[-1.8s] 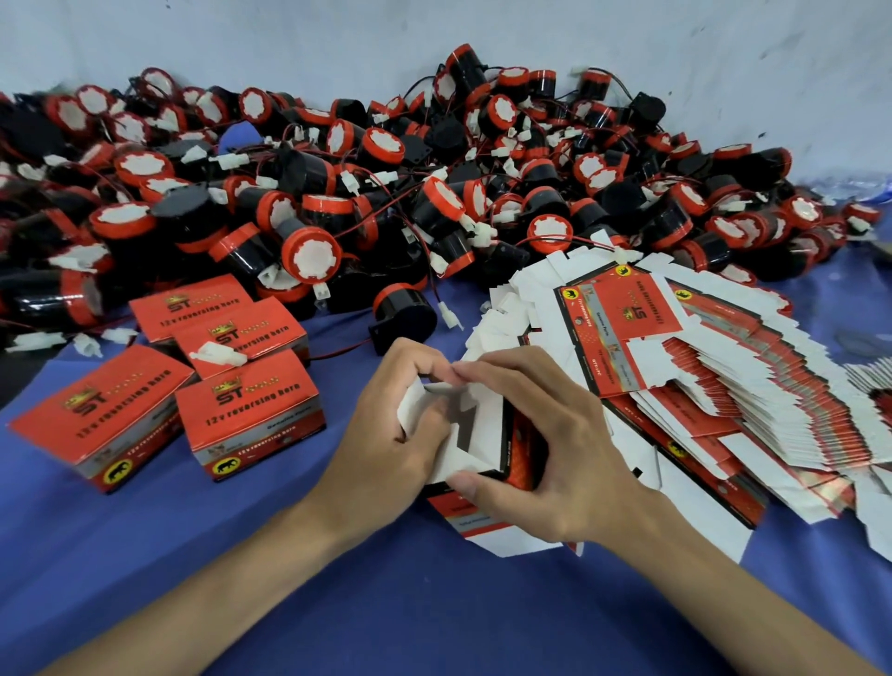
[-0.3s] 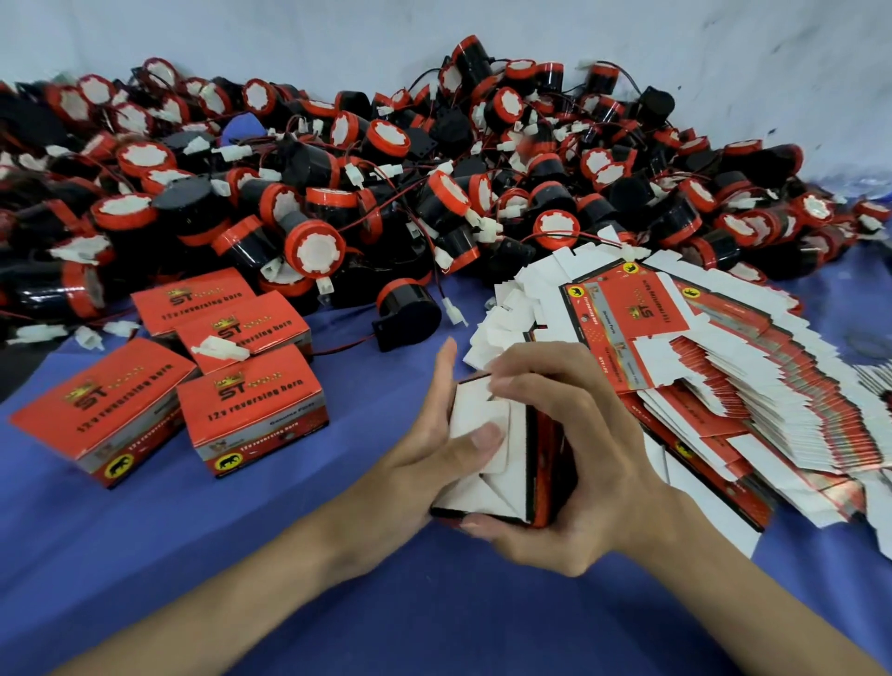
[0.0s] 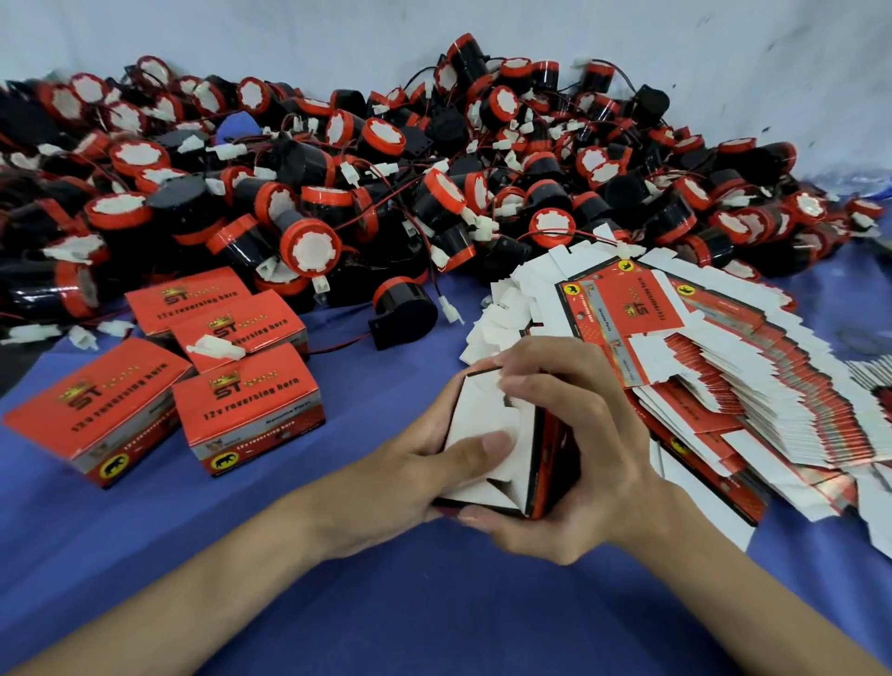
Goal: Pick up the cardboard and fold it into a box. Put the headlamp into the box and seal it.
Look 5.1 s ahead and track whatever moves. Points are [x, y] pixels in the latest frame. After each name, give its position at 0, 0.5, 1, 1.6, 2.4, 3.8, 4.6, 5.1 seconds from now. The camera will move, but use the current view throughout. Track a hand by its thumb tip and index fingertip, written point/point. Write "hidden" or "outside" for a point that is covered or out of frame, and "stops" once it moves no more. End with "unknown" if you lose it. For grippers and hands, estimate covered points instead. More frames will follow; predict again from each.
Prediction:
red cardboard box: [502, 443] [493, 445] [485, 452] [473, 417] [441, 371] [404, 355] [400, 355] [404, 338]
red and black headlamp: [403, 311] [403, 311] [403, 311] [403, 311] [403, 311] [649, 295] [538, 365] [446, 424]
left hand: [510, 431]/[524, 354] [515, 430]/[534, 391] [503, 484]/[535, 438] [472, 388]/[517, 375] [470, 418]/[468, 365] [381, 370]/[384, 318] [384, 370]/[386, 315] [420, 379]/[400, 319]
right hand: [455, 482]/[495, 372] [446, 488]/[487, 384] [444, 502]/[487, 389] [435, 475]/[477, 328] [464, 389]/[473, 323] [674, 210]/[639, 226] unknown

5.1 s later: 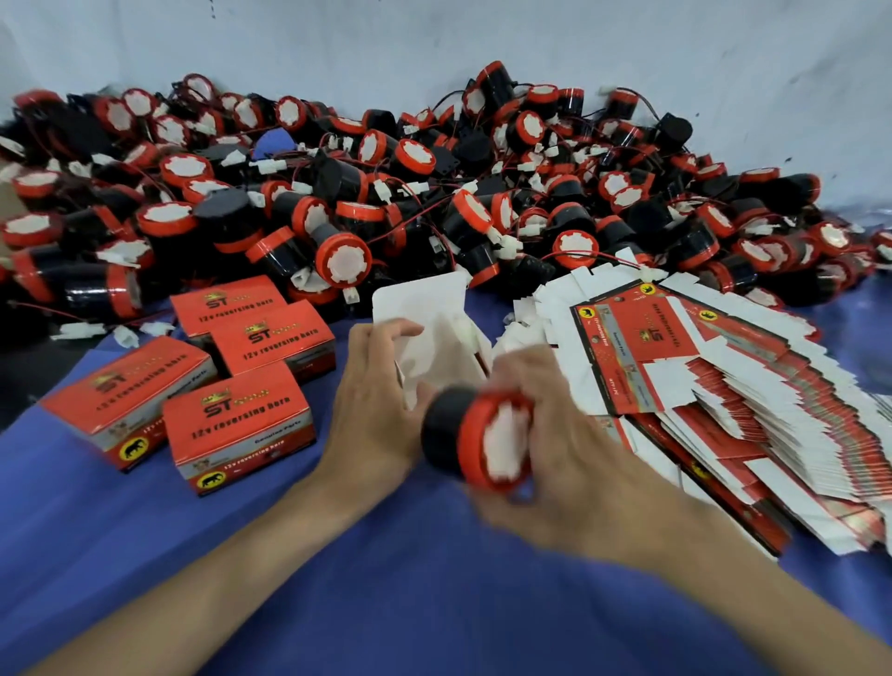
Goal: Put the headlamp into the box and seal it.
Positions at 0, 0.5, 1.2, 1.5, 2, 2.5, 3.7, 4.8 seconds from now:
red cardboard box: [432, 351] [454, 387] [446, 371] [444, 369] [442, 370] [444, 366] [447, 364] [457, 360]
red and black headlamp: [478, 436] [450, 303] [438, 384] [435, 382] [436, 380] [449, 382] stops
left hand: [445, 392]/[429, 333] [483, 382]/[444, 310] [464, 391]/[445, 329] [454, 407]/[441, 331] [465, 389]/[441, 332] [449, 394]/[441, 302] [439, 440]/[445, 312] [429, 384]/[444, 320]
right hand: [461, 493]/[466, 380] [463, 336]/[450, 242] [455, 359]/[439, 360] [476, 381]/[424, 357] [480, 364]/[464, 367] [516, 333]/[531, 343] [424, 392]/[424, 407] [431, 403]/[426, 375]

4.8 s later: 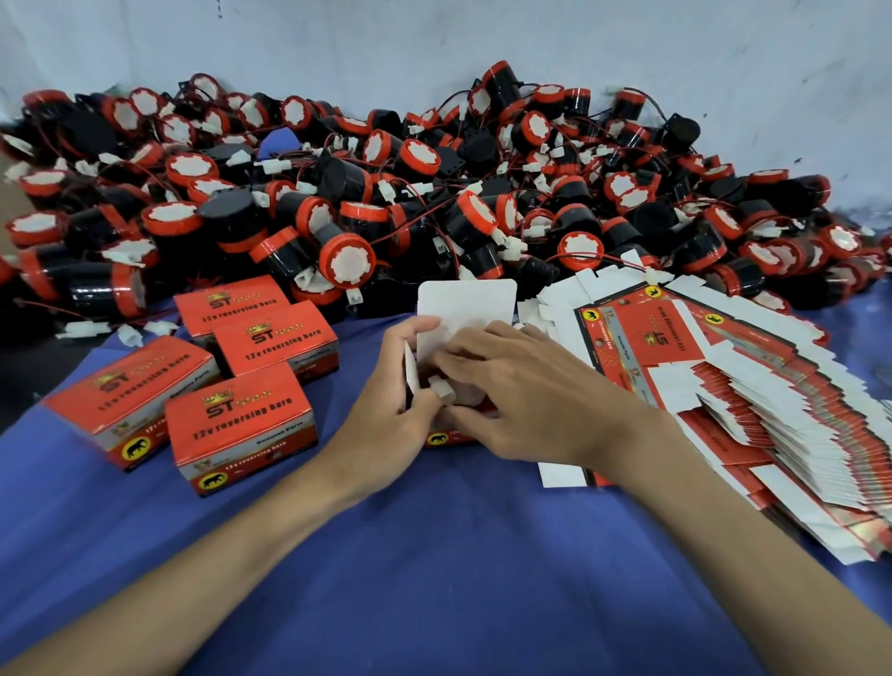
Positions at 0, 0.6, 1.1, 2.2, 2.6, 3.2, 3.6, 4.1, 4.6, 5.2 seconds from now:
red cardboard box: [460, 362] [469, 364] [468, 368] [455, 386] [454, 400] [463, 408] [462, 408] [464, 410] [476, 409] [473, 405]
left hand: [432, 386]/[447, 321] [441, 386]/[439, 316] [431, 400]/[441, 313] [446, 372]/[447, 322] [445, 370]/[463, 353] [482, 411]/[481, 358] [469, 403]/[478, 353] [468, 401]/[475, 356] [468, 422]/[488, 364] [479, 415]/[489, 360]
right hand: [433, 405]/[428, 377] [444, 386]/[429, 385] [427, 378]/[426, 382] [529, 388]/[508, 395] [491, 410]/[467, 395] [487, 407]/[480, 369] [487, 411]/[486, 374] [494, 401]/[487, 374] [500, 405]/[504, 379] [514, 397]/[503, 370]

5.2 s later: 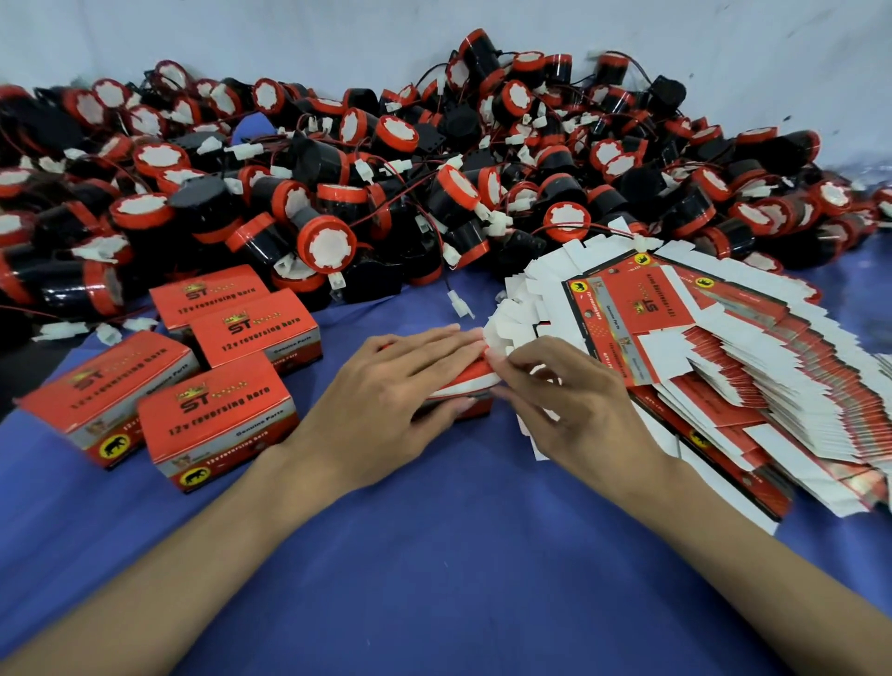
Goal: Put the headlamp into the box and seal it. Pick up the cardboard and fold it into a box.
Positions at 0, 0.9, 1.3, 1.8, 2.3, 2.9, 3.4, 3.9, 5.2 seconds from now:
red cardboard box: [460, 382] [438, 392] [430, 382] [429, 377] [345, 341] [324, 348] stops
red cardboard box: [627, 315] [627, 315] [627, 315] [627, 315] [621, 320] [582, 346] [545, 341] [538, 363] [531, 416]
left hand: [469, 393]/[476, 337] [467, 392]/[475, 350] [463, 389]/[475, 359] [456, 384]/[467, 340] [352, 389]/[389, 323] [453, 392]/[468, 370] [436, 341]/[460, 348] [436, 365]/[459, 349] [486, 439]/[514, 421]
right hand: [503, 373]/[491, 346] [480, 387]/[473, 384] [503, 387]/[478, 379] [494, 392]/[461, 376] [551, 360]/[609, 293] [602, 330]/[635, 278] [611, 322]/[639, 300] [513, 381]/[556, 271] [473, 455]/[495, 304]

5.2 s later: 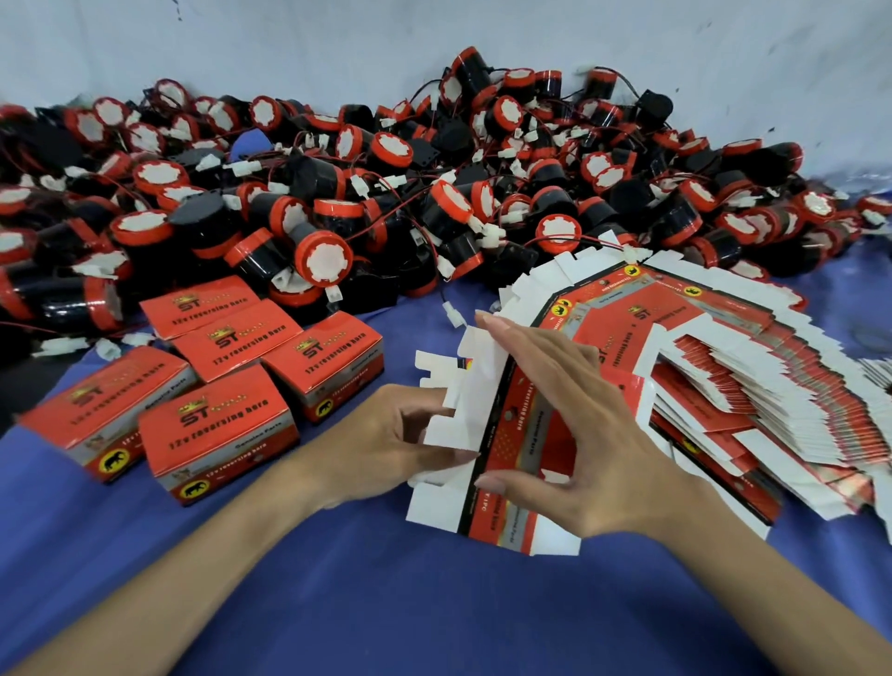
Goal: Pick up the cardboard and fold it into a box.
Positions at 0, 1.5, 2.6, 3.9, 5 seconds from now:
red cardboard box: [523, 425] [480, 437] [481, 427] [491, 427] [494, 404]
left hand: [480, 448]/[507, 430] [429, 381]/[463, 395] [478, 406]/[448, 405] [475, 391]/[483, 370] [481, 376]/[527, 372]
right hand: [467, 463]/[487, 316] [456, 481]/[451, 385] [480, 432]/[480, 421] [482, 422]/[476, 399] [459, 455]/[492, 313]

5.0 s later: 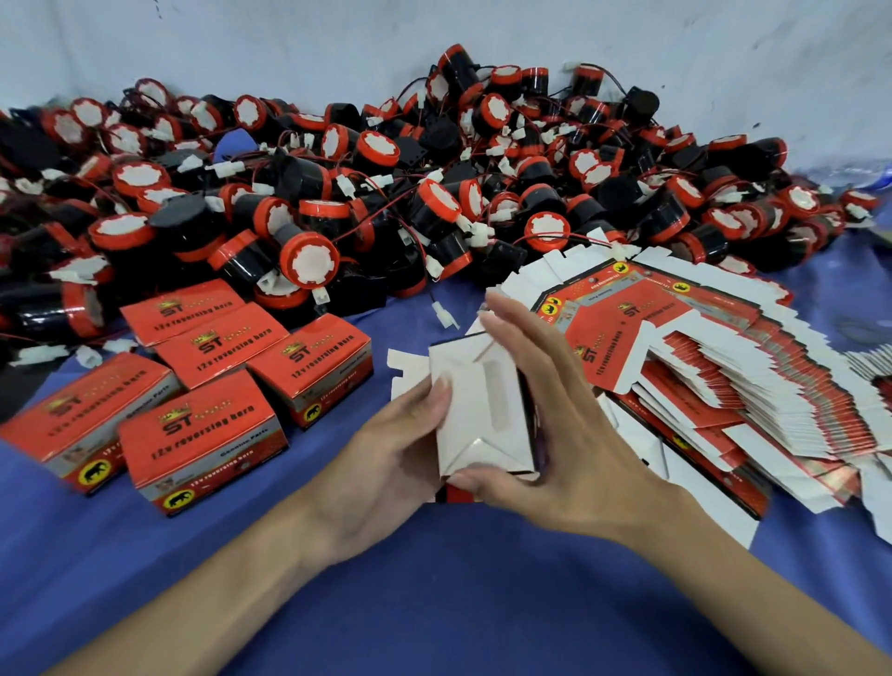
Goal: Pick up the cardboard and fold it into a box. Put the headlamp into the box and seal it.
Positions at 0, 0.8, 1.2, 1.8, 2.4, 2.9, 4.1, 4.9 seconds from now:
red cardboard box: [482, 407] [452, 442] [462, 439] [454, 369] [426, 374] [438, 392] [443, 366] [435, 401]
red and black headlamp: [305, 255] [305, 255] [305, 255] [305, 255] [305, 255] [299, 255] [531, 256] [431, 285]
left hand: [469, 377]/[517, 372] [469, 439]/[479, 386] [477, 453]/[503, 396] [496, 436]/[482, 309] [450, 397]/[405, 338] [454, 385]/[423, 373] [476, 405]/[419, 320] [488, 407]/[418, 342]
right hand: [448, 458]/[480, 313] [419, 515]/[448, 341] [432, 514]/[463, 335] [526, 420]/[505, 311] [494, 335]/[467, 310] [325, 255]/[344, 236] [516, 208]/[509, 231] [386, 342]/[425, 209]

